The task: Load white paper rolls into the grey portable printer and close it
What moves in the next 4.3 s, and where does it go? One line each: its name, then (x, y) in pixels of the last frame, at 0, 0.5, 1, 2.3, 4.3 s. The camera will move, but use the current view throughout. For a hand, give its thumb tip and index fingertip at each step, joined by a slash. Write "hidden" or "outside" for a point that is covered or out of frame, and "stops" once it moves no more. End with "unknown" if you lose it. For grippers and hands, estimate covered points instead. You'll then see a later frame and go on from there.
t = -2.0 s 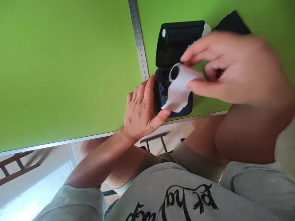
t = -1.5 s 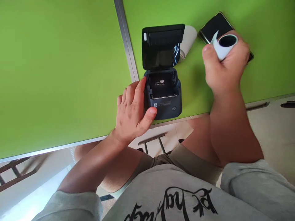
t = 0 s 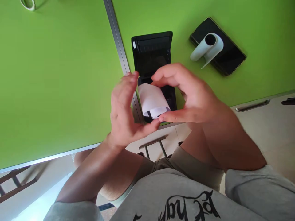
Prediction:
grey portable printer: (159, 86) (159, 86) (159, 86) (159, 86) (157, 92)
thick white paper roll with narrow core: (153, 101) (159, 95) (169, 91) (152, 98) (186, 65)
left hand: (167, 129)/(147, 81) (151, 108)/(153, 105) (158, 122)/(154, 121) (161, 111)/(163, 89) (159, 103)/(145, 75)
right hand: (159, 124)/(151, 82) (160, 111)/(156, 76) (174, 101)/(168, 70) (161, 99)/(165, 73) (179, 77)/(186, 43)

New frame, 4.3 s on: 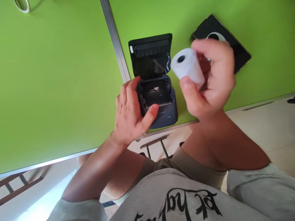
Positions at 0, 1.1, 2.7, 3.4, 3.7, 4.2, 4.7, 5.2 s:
thick white paper roll with narrow core: (188, 68) (158, 84) (164, 113) stops
left hand: (159, 107)/(144, 78) (156, 112)/(141, 86) unknown
right hand: (180, 80)/(188, 45) (155, 91)/(165, 88) (191, 69)/(187, 64) (159, 102)/(151, 83) (159, 101)/(151, 83) (168, 77)/(164, 78) (172, 85)/(160, 75) (165, 106)/(159, 72)

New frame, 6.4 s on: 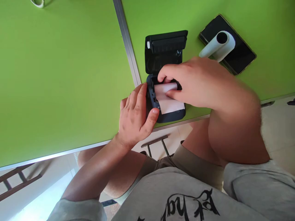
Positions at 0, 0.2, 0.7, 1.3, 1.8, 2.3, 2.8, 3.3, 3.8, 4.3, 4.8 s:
thin white paper roll with wide core: (216, 46) (216, 46) (216, 46) (216, 46) (216, 51) (177, 83) (171, 84) (167, 88) (165, 95) (172, 108) (172, 108)
thick white paper roll with narrow core: (166, 91) (199, 62) (199, 75) (193, 68) stops
left hand: (159, 112)/(146, 84) (160, 112)/(148, 84) (160, 111)/(147, 83) (160, 110)/(148, 82) (160, 110)/(148, 82) (160, 110)/(147, 83) (160, 112)/(148, 84) (161, 112)/(147, 84) (166, 113)/(147, 83) (176, 117)/(145, 76) (176, 117)/(145, 76)
right hand: (173, 87)/(162, 81) (206, 67)/(189, 48) (181, 77)/(192, 80) (209, 67)/(217, 51) (205, 60)/(213, 41) (176, 91)/(178, 68) (172, 87)/(164, 82) (171, 85)/(170, 90) (167, 110)/(173, 115) (182, 82)/(185, 66) (201, 78)/(199, 73)

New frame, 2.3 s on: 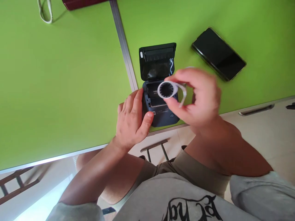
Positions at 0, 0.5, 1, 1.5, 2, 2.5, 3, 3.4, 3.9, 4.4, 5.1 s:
thin white paper roll with wide core: (170, 90) (164, 90) (162, 94) (160, 101) (167, 113) stops
left hand: (154, 115)/(144, 89) (154, 117)/(145, 90) (155, 117)/(144, 90) (160, 117)/(144, 89) (170, 122)/(142, 83) (171, 122)/(141, 83) (163, 116)/(155, 90) (158, 107)/(156, 92) (157, 106)/(155, 91) (153, 100)/(155, 92) (158, 112)/(146, 92)
right hand: (169, 97)/(169, 77) (165, 93)/(157, 89) (166, 91)/(164, 96) (162, 115)/(167, 119) (175, 89)/(176, 75) (189, 86)/(188, 81) (168, 95)/(187, 104) (170, 97)/(194, 100) (169, 97)/(195, 101) (165, 94)/(190, 105) (164, 93)/(189, 105)

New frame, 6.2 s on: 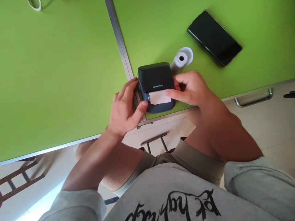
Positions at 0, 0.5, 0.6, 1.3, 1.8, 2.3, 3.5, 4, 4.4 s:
thin white paper roll with wide core: (159, 97) (159, 97) (159, 97) (158, 80) (218, 34) (208, 37) (188, 41) stops
left hand: (153, 107)/(144, 79) (157, 104)/(142, 76) (156, 105)/(141, 77) (146, 104)/(141, 76) (148, 100)/(139, 75) (152, 99)/(138, 73) (153, 97)/(139, 74) (154, 98)/(141, 72) (154, 99)/(142, 73)

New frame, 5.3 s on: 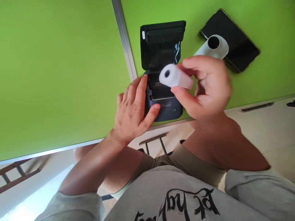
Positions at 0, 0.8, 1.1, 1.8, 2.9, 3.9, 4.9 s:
thick white paper roll with narrow core: hidden (164, 89) (164, 93) (168, 107) stops
left hand: (162, 108)/(148, 75) (162, 108)/(146, 76) (163, 104)/(143, 76) (165, 109)/(141, 73) (164, 107)/(157, 78) (172, 125)/(146, 80) (171, 125)/(149, 87)

